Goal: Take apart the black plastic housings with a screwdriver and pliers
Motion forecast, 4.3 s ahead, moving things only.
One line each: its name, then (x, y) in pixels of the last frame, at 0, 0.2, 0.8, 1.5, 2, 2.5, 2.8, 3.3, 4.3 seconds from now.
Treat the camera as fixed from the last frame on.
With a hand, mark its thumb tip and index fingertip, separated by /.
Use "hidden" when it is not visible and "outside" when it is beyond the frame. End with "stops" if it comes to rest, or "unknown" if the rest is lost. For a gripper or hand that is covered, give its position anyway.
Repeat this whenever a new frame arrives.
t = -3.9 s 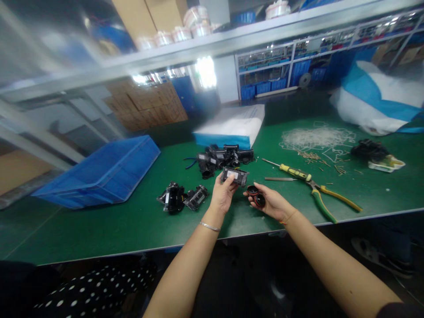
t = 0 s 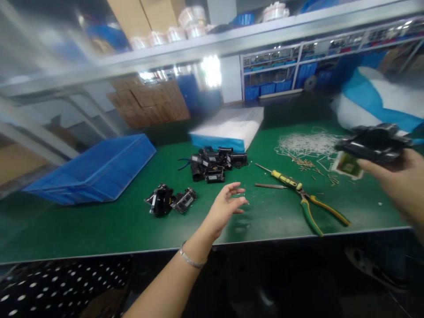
black plastic housing with wires: hidden (285, 183) (243, 206) (248, 203) (230, 194) (231, 201) (234, 204) (235, 209) (231, 208)
white plastic cover with wires: hidden (285, 201) (257, 207) (277, 204) (288, 202) (276, 204) (276, 206) (273, 201) (271, 208)
pliers with green and yellow handles: (314, 207) (314, 207) (314, 207) (314, 207) (314, 207) (314, 207) (314, 207) (314, 207) (331, 215)
left hand: (246, 200)/(240, 187) (252, 202)/(245, 188) (247, 207)/(239, 191) (248, 215)/(241, 190) (232, 203)/(230, 184) (235, 211)/(226, 193) (235, 217)/(228, 198) (238, 223)/(234, 199) (239, 223)/(238, 200)

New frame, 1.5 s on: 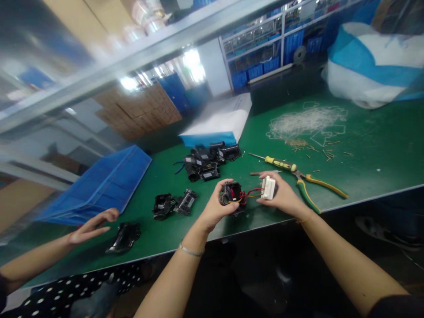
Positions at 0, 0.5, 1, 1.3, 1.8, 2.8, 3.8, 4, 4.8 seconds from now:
black plastic housing with wires: (232, 194) (217, 188) (222, 193) (222, 197) (225, 201) (226, 199) (226, 202) stops
white plastic cover with wires: (268, 188) (277, 185) (269, 188) (270, 190) (266, 185) (264, 194) stops
pliers with green and yellow handles: (312, 185) (312, 185) (312, 185) (312, 185) (312, 185) (326, 189) (260, 228) stops
left hand: (240, 205)/(232, 181) (225, 195)/(220, 177) (232, 202)/(220, 186) (232, 207)/(221, 191) (236, 213)/(228, 191) (237, 213)/(232, 191) (237, 216)/(232, 193) stops
right hand: (261, 202)/(262, 179) (265, 197)/(271, 178) (259, 196)/(266, 178) (259, 199)/(267, 178) (262, 195)/(268, 172) (324, 188)/(320, 184) (255, 233)/(247, 219) (254, 233)/(246, 223) (253, 231)/(248, 225)

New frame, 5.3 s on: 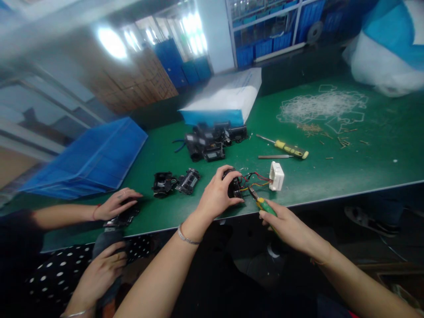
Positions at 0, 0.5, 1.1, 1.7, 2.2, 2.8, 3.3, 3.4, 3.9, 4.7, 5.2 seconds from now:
black plastic housing with wires: (233, 185) (233, 184) (233, 186) (233, 187) (234, 184) (227, 184) (220, 184) (220, 183) (221, 176) (237, 173) (244, 169)
white plastic cover with wires: (276, 177) (276, 177) (276, 177) (276, 177) (276, 177) (274, 178) (293, 165) (290, 163) stops
pliers with green and yellow handles: (266, 208) (264, 209) (264, 212) (264, 215) (326, 164) (334, 166) stops
left hand: (243, 200)/(241, 176) (242, 201)/(241, 177) (241, 202)/(240, 178) (242, 203)/(241, 178) (245, 198)/(242, 176) (230, 195)/(232, 171) (225, 195)/(220, 168) (225, 194)/(217, 165) (222, 179)/(215, 163) (240, 169)/(238, 161) (244, 166)/(242, 159)
right hand: (260, 211)/(255, 206) (260, 211)/(256, 206) (260, 214)/(259, 200) (260, 219)/(258, 203) (319, 169)/(330, 151) (271, 183)/(263, 162) (295, 169)/(287, 157) (293, 168)/(283, 157) (264, 184)/(253, 163) (244, 190)/(249, 193) (249, 184)/(249, 191)

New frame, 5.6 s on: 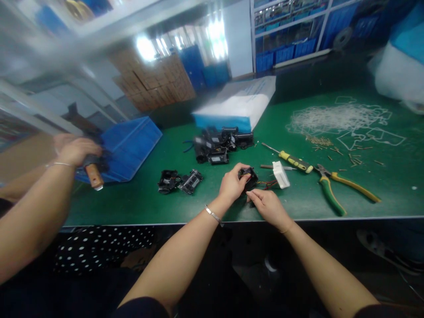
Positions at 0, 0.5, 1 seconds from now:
black plastic housing with wires: (248, 179) (244, 176) (240, 173)
left hand: (248, 176)/(249, 170) (245, 169)/(245, 165) (240, 167)/(241, 162)

